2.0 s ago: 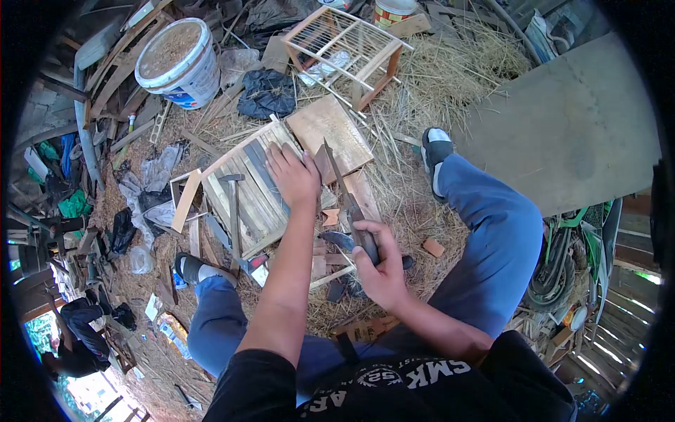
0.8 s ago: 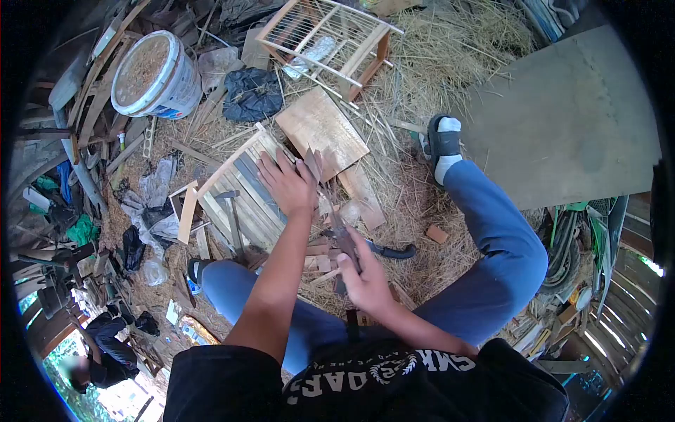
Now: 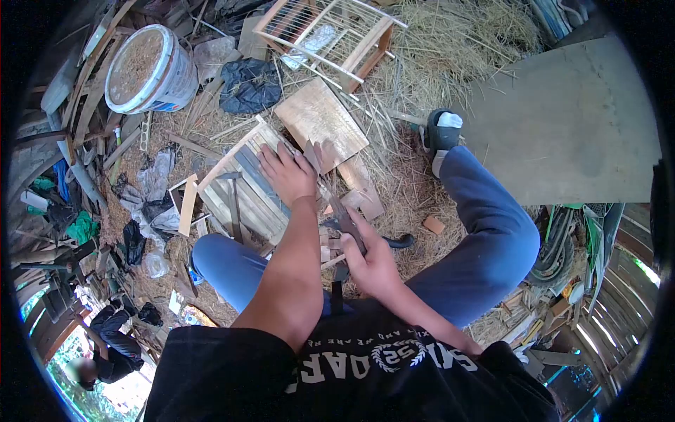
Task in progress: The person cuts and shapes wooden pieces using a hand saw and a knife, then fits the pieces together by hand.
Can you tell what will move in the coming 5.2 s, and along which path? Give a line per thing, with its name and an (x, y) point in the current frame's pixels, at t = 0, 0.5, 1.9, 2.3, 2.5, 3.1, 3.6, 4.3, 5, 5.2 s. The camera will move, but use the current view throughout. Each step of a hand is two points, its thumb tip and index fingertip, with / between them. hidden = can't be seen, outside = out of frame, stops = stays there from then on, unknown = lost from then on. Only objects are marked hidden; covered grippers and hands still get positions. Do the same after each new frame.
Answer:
hand saw with dark handle: (331, 198) (325, 171) (334, 183) (333, 183) (324, 154) (332, 184) (326, 156) (328, 178) (332, 185) (325, 159)
right hand: (344, 241)/(351, 209) (339, 203)/(344, 177) (341, 217)/(345, 193) (338, 215)/(342, 190) (330, 190)/(337, 163) (336, 217)/(343, 189) (327, 189)/(335, 166) (330, 219)/(339, 192) (335, 217)/(340, 194) (330, 195)/(337, 175)

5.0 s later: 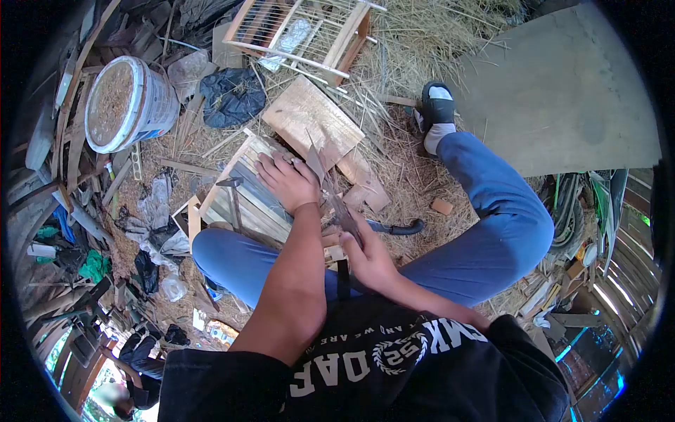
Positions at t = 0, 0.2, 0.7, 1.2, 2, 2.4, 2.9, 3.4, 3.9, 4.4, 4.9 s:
hand saw with dark handle: (334, 194) (322, 167) (329, 184) (331, 190) (338, 197) (334, 202) (328, 184) (314, 168) (329, 186) (335, 198) (316, 164)
left hand: (296, 161)/(274, 151) (296, 162)/(273, 151) (295, 162)/(273, 152) (293, 161)/(273, 150) (290, 161)/(266, 149) (284, 165)/(260, 155) stops
right hand: (342, 227)/(343, 201) (333, 204)/(338, 181) (337, 216)/(341, 188) (337, 229)/(343, 199) (355, 226)/(356, 201) (346, 223)/(349, 203) (344, 211)/(345, 192) (330, 196)/(333, 180) (341, 212)/(343, 191) (346, 214)/(348, 194) (332, 195)/(335, 177)

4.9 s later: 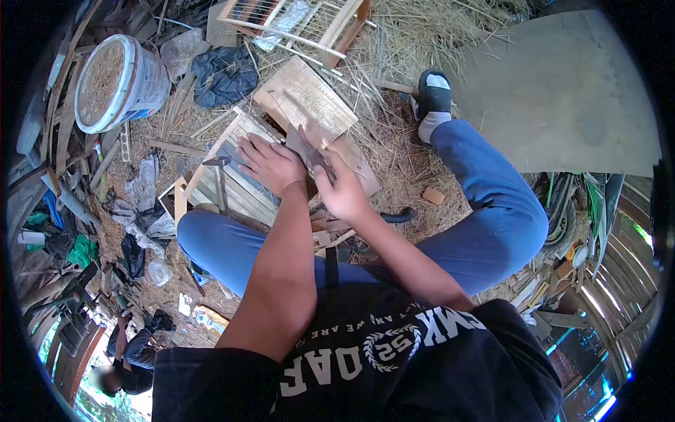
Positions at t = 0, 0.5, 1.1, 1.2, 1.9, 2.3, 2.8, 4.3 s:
hand saw with dark handle: (306, 145) (312, 154) (327, 177) (308, 150) (326, 178) (320, 168) (304, 145) (317, 164)
right hand: (321, 177)/(325, 158) (325, 184)/(329, 167) (337, 198)/(339, 180) (325, 181)/(329, 164) (342, 207)/(343, 189) (332, 197)/(335, 177) (319, 178)/(323, 158) (330, 193)/(334, 175)

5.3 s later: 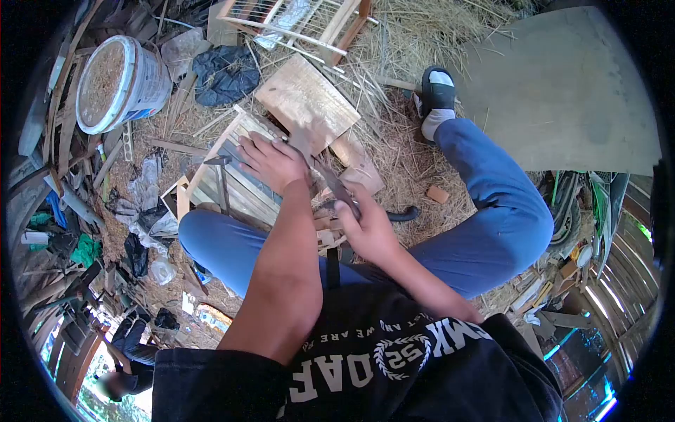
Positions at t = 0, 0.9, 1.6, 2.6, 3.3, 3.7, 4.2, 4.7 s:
hand saw with dark handle: (326, 174) (334, 177) (322, 170) (305, 143) (325, 174) (325, 172) (304, 138) (321, 172)
right hand: (337, 201)/(341, 181) (343, 202)/(347, 180) (333, 194)/(336, 174) (319, 174)/(325, 154) (337, 200)/(339, 180) (336, 196)/(337, 177) (318, 173)/(323, 154) (333, 205)/(337, 185)

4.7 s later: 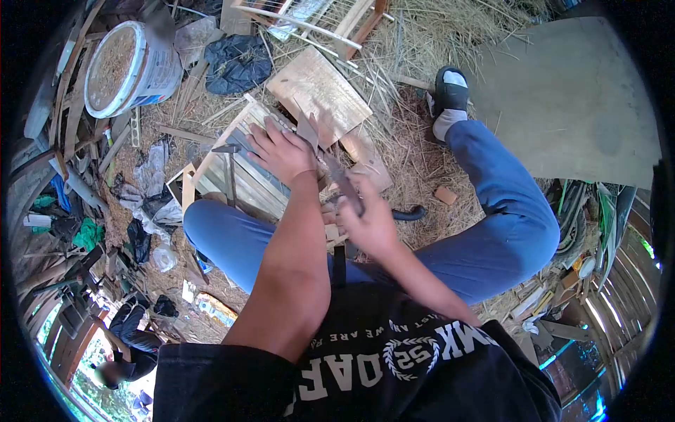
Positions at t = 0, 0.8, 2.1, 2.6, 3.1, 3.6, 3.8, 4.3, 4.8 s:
hand saw with dark handle: (331, 165) (314, 136) (338, 174) (317, 141) (312, 131) (346, 173) (320, 133) (313, 133) (333, 165)
right hand: (342, 199)/(347, 179) (328, 166)/(334, 151) (348, 202)/(353, 179) (334, 176)/(338, 159) (328, 161)/(332, 145) (355, 205)/(360, 183) (334, 166)/(337, 153) (328, 165)/(333, 146) (343, 191)/(347, 173)

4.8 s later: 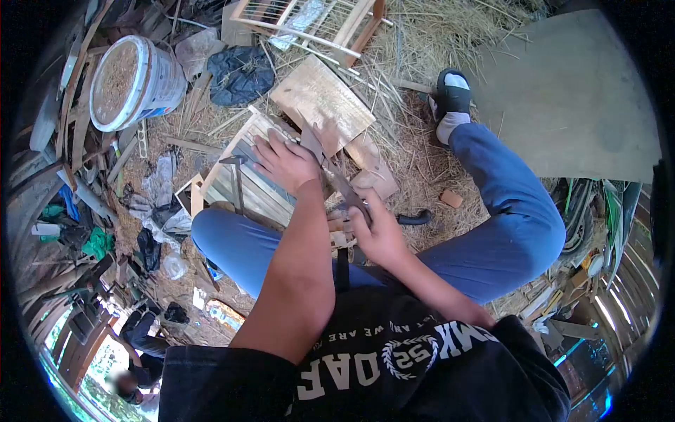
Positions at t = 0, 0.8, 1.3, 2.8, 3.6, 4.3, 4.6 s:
hand saw with dark handle: (336, 175) (344, 141) (323, 151) (346, 194) (341, 178) (329, 162) (317, 140)
right hand: (347, 201)/(351, 182) (361, 176)/(358, 169) (334, 176)/(336, 163) (364, 229)/(365, 208) (352, 203)/(354, 183) (340, 190)/(345, 175) (330, 173)/(332, 160)

